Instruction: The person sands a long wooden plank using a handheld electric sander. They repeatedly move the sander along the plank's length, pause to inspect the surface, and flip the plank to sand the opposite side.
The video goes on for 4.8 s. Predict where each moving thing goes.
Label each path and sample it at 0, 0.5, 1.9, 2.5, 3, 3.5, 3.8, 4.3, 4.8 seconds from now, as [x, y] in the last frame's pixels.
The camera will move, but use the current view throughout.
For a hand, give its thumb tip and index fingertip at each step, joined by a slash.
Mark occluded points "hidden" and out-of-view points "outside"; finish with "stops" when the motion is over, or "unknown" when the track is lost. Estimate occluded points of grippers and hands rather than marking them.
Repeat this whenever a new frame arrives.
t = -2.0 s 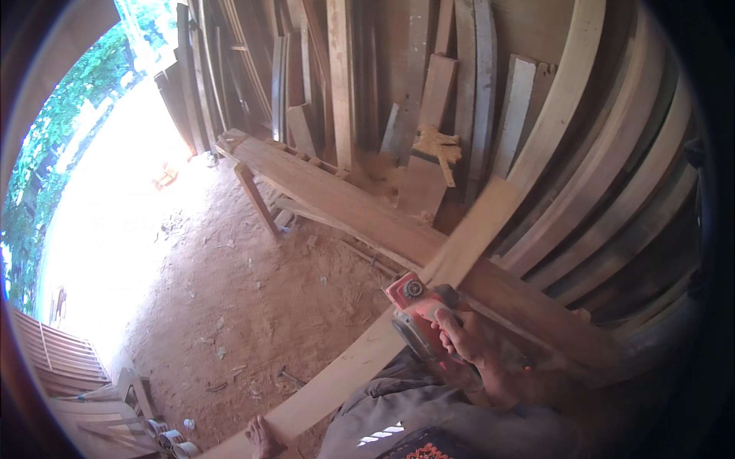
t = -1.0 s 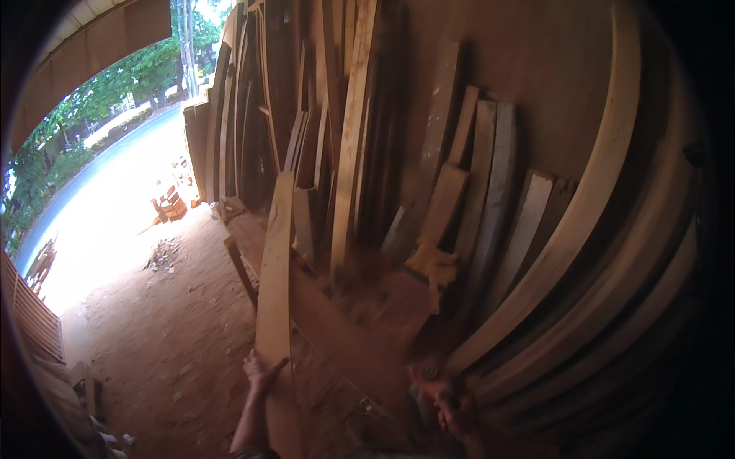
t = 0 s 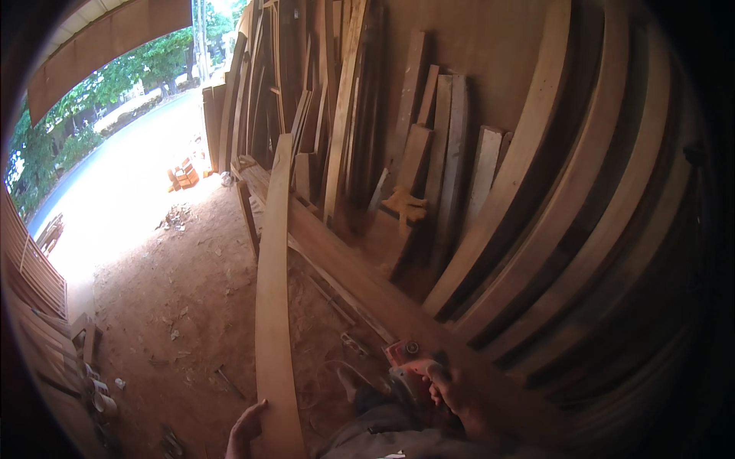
long pale wooden plank: [272, 304] [290, 333] [402, 403] [426, 391] [432, 405] [639, 406] hidden hidden [584, 436]
red and grey electric sander: [413, 373] [498, 419] [558, 439] [565, 430] [558, 431] [565, 437] [565, 440] [576, 444] [576, 444]
left hand: [261, 400]/[274, 403] [301, 429]/[306, 433] outside [482, 455]/[471, 455] outside unknown
right hand: [429, 368]/[426, 380] [505, 405]/[497, 415] [552, 418]/[545, 430] [551, 421]/[545, 428] [544, 421]/[539, 427] [547, 418]/[540, 425] [547, 417]/[540, 424] [560, 405]/[552, 401] [590, 433]/[565, 440]

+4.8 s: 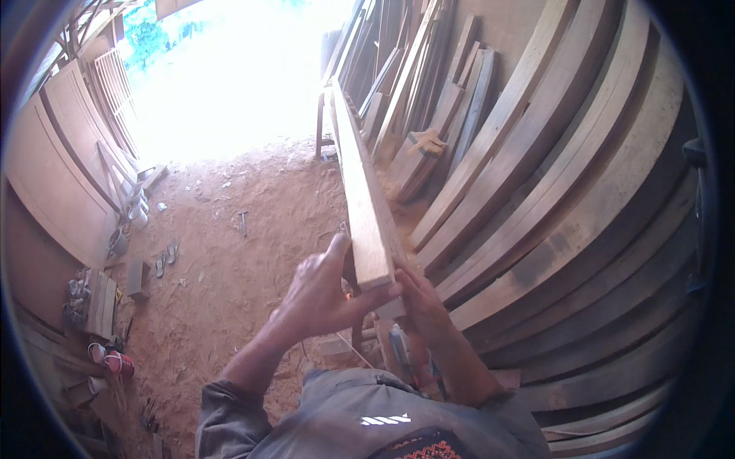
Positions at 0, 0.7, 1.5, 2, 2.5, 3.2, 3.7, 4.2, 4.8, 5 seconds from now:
long pale wooden plank: [365, 207] [366, 179] [345, 159] [313, 157] [326, 157] [376, 146] [353, 150] [308, 146] [322, 214] [352, 255]
red and grey electric sander: [408, 353] [408, 353] [408, 353] [408, 353] [408, 353] [408, 353] [408, 353] [418, 339] [428, 348] [447, 353]
left hand: [395, 291]/[362, 250] [414, 233]/[383, 199] [351, 209]/[362, 189] [333, 200]/[331, 182] [327, 206]/[342, 186] [371, 189]/[392, 176] [338, 201]/[364, 184] [286, 191]/[312, 175] [312, 276]/[315, 267] [360, 343]/[358, 334]
right hand: [400, 269]/[377, 256] [413, 233]/[370, 227] [428, 222]/[443, 185] [420, 212]/[432, 184] [416, 212]/[436, 184] [451, 201]/[463, 175] [439, 220]/[449, 195] [413, 329]/[428, 323] [430, 337]/[424, 350] [456, 353]/[445, 362]

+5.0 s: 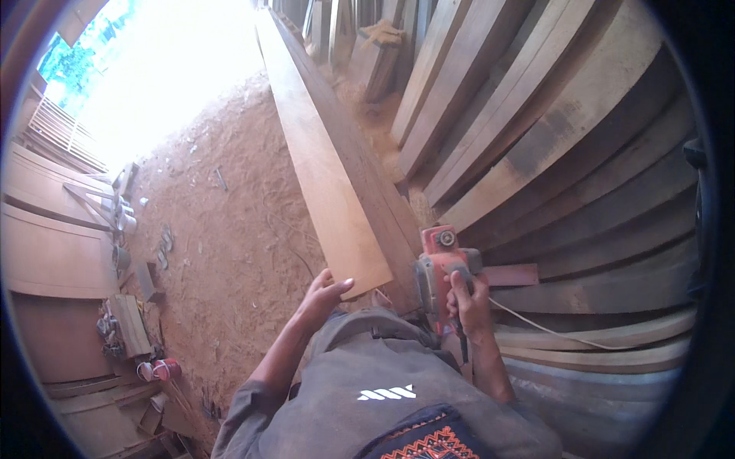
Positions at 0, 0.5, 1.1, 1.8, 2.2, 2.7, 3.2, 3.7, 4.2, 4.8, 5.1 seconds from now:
long pale wooden plank: [322, 178] [336, 161] [323, 138] stops
red and grey electric sander: [444, 275] [397, 242] [363, 185] [294, 99] [381, 235] [300, 101] [304, 112] [380, 237] [312, 112] [278, 51] [265, 30]
orange power cord: [546, 329] [546, 329] [358, 302] [316, 213] [326, 290] [296, 212] [294, 211] [306, 248] [264, 141] [274, 94] [263, 85]
left hand: [346, 281]/[346, 266] [397, 328]/[405, 312] [330, 306]/[327, 305] [278, 261]/[277, 262] [295, 281]/[293, 272] [262, 228]/[258, 226] [258, 239]/[255, 236] [280, 238]/[281, 227] [245, 160]/[243, 157] [249, 120]/[249, 123] [239, 105]/[239, 109]
right hand: [456, 273]/[448, 282] [401, 227]/[403, 249] [364, 156]/[372, 183] [297, 77]/[296, 92] [374, 212]/[379, 236] [304, 79]/[308, 92] [305, 89]/[311, 105] [376, 211]/[376, 236] [311, 91]/[314, 107] [280, 35]/[282, 45] [268, 18]/[268, 26]

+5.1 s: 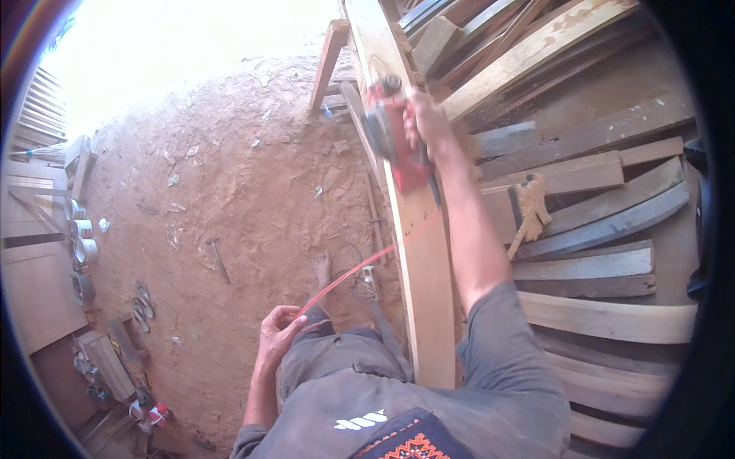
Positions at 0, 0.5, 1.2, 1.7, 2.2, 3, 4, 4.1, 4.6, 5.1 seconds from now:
long pale wooden plank: [418, 212] [418, 212] [418, 212] [418, 212] [418, 212] [426, 419] outside outside hidden outside
red and grey electric sander: [397, 132] [405, 205] [431, 417] [423, 334] [426, 452] outside outside stops
orange power cord: [350, 273] [348, 285] [375, 394] [367, 379] [378, 443] outside stops
left hand: [305, 317]/[301, 311] [293, 326]/[286, 318] [356, 407]/[354, 394] [328, 438]/[321, 431] [334, 456]/[329, 448] outside/[410, 449] outside outside outside outside
right hand: [411, 89]/[401, 110] [424, 168]/[404, 185] [449, 421]/[440, 429] [443, 312]/[428, 320] [443, 448]/[431, 448] outside outside stops

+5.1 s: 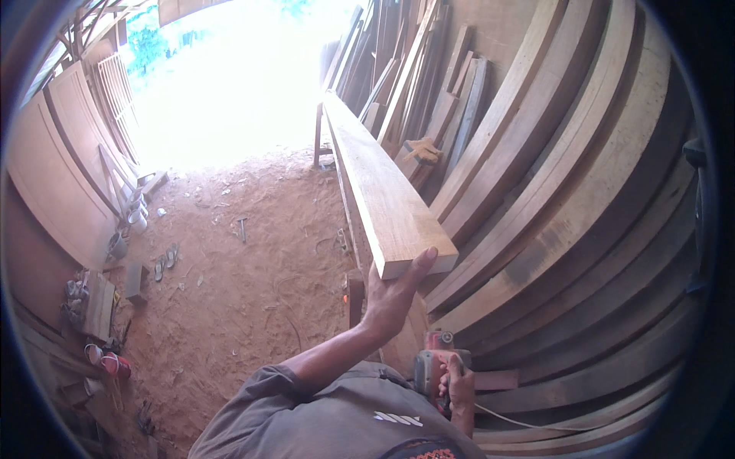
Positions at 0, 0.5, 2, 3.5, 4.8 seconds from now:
long pale wooden plank: [385, 195] [366, 172] [424, 145] [322, 153] [367, 263]
red and grey electric sander: [441, 367] [438, 365] [434, 356] [428, 361] [435, 348]
left hand: [426, 249]/[413, 240] [414, 232]/[388, 200] [491, 206]/[484, 184] [350, 211]/[365, 179] [375, 377]/[379, 368]
right hand: [454, 356]/[442, 368] [446, 352]/[439, 365] [440, 347]/[436, 360] [427, 355]/[426, 367] [446, 356]/[434, 371]

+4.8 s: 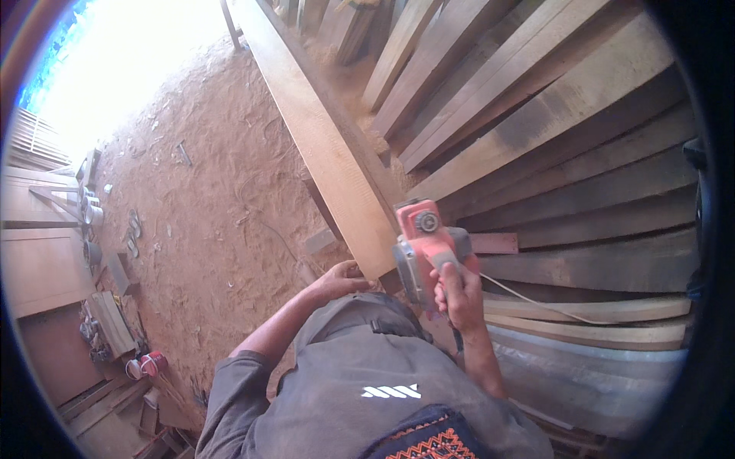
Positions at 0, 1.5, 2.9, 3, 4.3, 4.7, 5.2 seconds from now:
long pale wooden plank: [322, 155] [322, 155] [323, 150] [326, 147] [197, 39] [193, 44] [180, 58]
red and grey electric sander: [430, 252] [307, 92] [413, 265] [420, 271] [441, 268] [442, 268] [436, 269]
left hand: [371, 285]/[371, 268] [375, 300]/[378, 269] [367, 265]/[369, 261] [369, 262]/[369, 260] [130, 209]/[170, 122] [135, 195]/[171, 113] [183, 180]/[164, 125]
right hand: [445, 264]/[433, 278] [303, 60]/[302, 81] [435, 260]/[428, 281] [443, 268]/[434, 287] [451, 263]/[441, 275] [449, 263]/[440, 274] [442, 263]/[435, 274]

